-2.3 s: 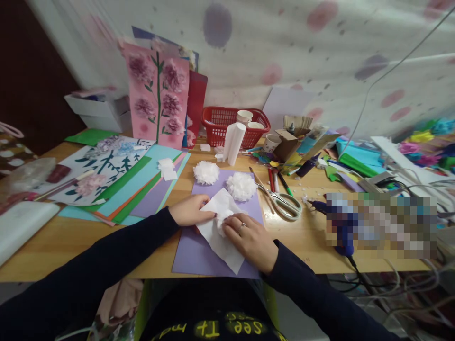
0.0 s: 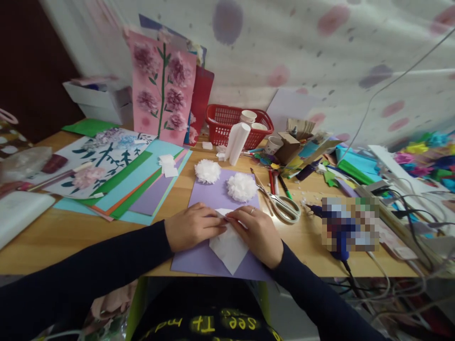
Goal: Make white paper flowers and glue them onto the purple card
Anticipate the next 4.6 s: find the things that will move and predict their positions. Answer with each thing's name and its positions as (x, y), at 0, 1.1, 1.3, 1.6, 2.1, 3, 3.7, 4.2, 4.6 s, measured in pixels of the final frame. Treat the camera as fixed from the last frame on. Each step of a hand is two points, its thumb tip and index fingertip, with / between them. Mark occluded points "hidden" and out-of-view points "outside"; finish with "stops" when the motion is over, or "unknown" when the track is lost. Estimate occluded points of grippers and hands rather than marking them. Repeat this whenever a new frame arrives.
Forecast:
white tissue sheet: (229, 240) (229, 241) (228, 241) (229, 242) (228, 238) (228, 228) (228, 225) (231, 226) (234, 224)
left hand: (219, 231)/(227, 229) (220, 231)/(231, 233) (220, 230)/(234, 225) (218, 231)/(236, 226) (219, 230)/(235, 230) (218, 230)/(225, 239) (218, 231)/(222, 233) (221, 229)/(221, 232) (228, 225)/(227, 228)
right hand: (231, 218)/(228, 220) (239, 222)/(233, 222) (245, 220)/(236, 214) (242, 238)/(237, 232) (235, 266)/(232, 268) (238, 225)/(236, 230) (235, 232)/(230, 231) (237, 235)/(232, 236) (239, 236)/(232, 235)

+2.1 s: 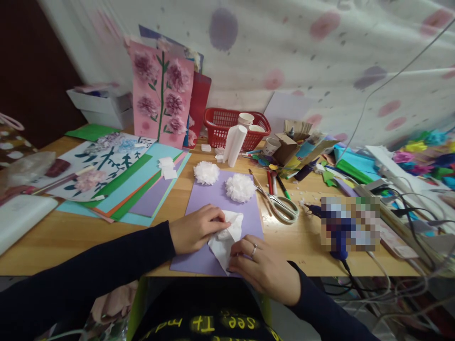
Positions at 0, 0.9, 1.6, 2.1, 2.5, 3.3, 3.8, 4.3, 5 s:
white tissue sheet: (225, 238) (226, 227) (226, 225) (228, 226) (231, 224) (227, 225) (229, 227) (229, 233) (222, 233)
left hand: (217, 230)/(233, 229) (215, 230)/(222, 239) (216, 231)/(220, 232) (218, 228)/(219, 232) (226, 224)/(225, 228) (215, 219)/(216, 206) (220, 236)/(221, 240) (215, 233)/(225, 232) (206, 212)/(207, 212)
right hand: (232, 265)/(229, 267) (235, 225)/(234, 230) (233, 231)/(228, 231) (234, 235)/(230, 235) (236, 236)/(230, 235) (236, 241)/(229, 229) (240, 235)/(231, 224) (239, 230)/(239, 207) (228, 241)/(221, 226)

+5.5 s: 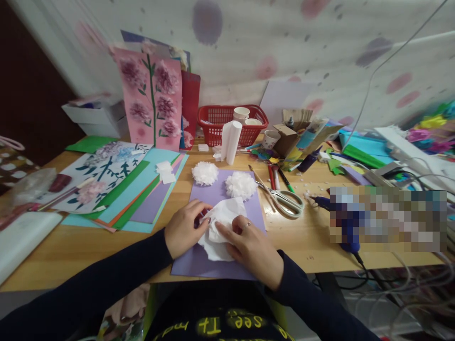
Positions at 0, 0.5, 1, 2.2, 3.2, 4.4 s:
crumpled white tissue wad: (219, 231) (219, 230) hidden (227, 233) (227, 238) hidden
white tissue sheet: (220, 231) (218, 234) (223, 235) (228, 241) (227, 243) (223, 244)
left hand: (206, 217)/(212, 213) (203, 212)/(207, 211) (219, 226)/(224, 223) (212, 235)/(225, 229) (209, 236)/(227, 230) (214, 237)/(231, 228)
right hand: (231, 241)/(216, 225) (226, 242)/(218, 226) (225, 241)/(221, 229) (235, 199)/(233, 201) (241, 223)/(226, 222) (233, 235)/(233, 228)

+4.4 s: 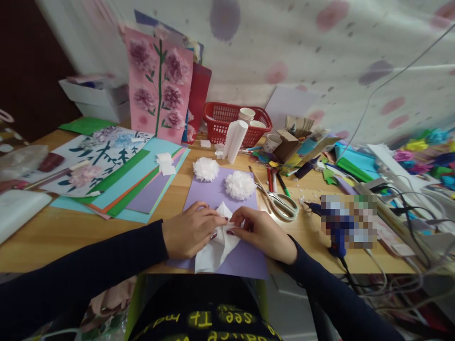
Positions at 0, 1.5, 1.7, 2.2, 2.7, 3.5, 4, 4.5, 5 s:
white tissue sheet: (220, 240) (216, 237) (215, 237) (215, 239) (221, 230) (223, 228) (224, 228) (219, 228) (220, 228)
left hand: (212, 233)/(229, 225) (189, 236)/(210, 243) (190, 282)/(203, 259) (188, 255)/(204, 249) (207, 234)/(214, 238) (227, 231)/(216, 231) (223, 233)/(213, 227) (202, 241)/(202, 224) (197, 229)/(202, 232)
right hand: (231, 232)/(231, 225) (225, 251)/(220, 228) (225, 250)/(220, 230) (231, 243)/(219, 230) (231, 243)/(220, 229) (233, 252)/(221, 238) (228, 261)/(222, 230) (226, 257)/(221, 231) (221, 256)/(217, 227)

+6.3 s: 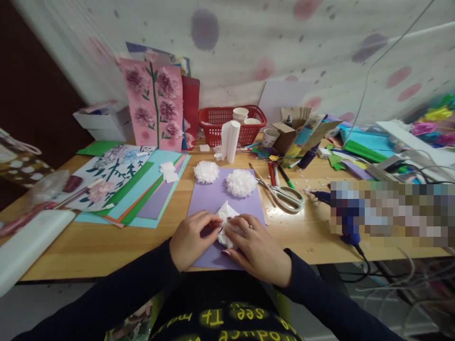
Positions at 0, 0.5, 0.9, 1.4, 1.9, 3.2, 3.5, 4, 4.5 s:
left hand: (216, 226)/(222, 224) (218, 238)/(224, 231) (221, 235)/(223, 237) (220, 243)/(230, 239) (220, 222)/(219, 218) (219, 245)/(233, 220) (209, 230)/(218, 224) (217, 221)/(223, 227) (227, 221)/(226, 218)
right hand: (225, 251)/(220, 230) (228, 261)/(226, 228) (234, 245)/(223, 235) (234, 234)/(229, 230) (235, 238)/(224, 234) (236, 238)/(230, 221) (234, 237)/(230, 230) (234, 235)/(226, 227) (236, 237)/(226, 228)

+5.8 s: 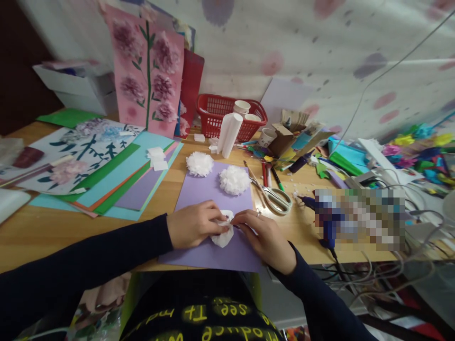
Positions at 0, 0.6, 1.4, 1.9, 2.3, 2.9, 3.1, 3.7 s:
left hand: (218, 229)/(231, 232) (220, 231)/(229, 230) (219, 231)/(222, 234) (219, 230)/(228, 226) (218, 231)/(219, 227) (218, 230)/(216, 229) (218, 231)/(218, 223) (219, 231)/(228, 214)
right hand: (242, 224)/(231, 227) (232, 224)/(236, 224) (232, 222)/(226, 221) (234, 217)/(234, 218) (234, 221)/(236, 212) (235, 216)/(232, 219) (233, 220)/(232, 217) (228, 222)/(221, 224)

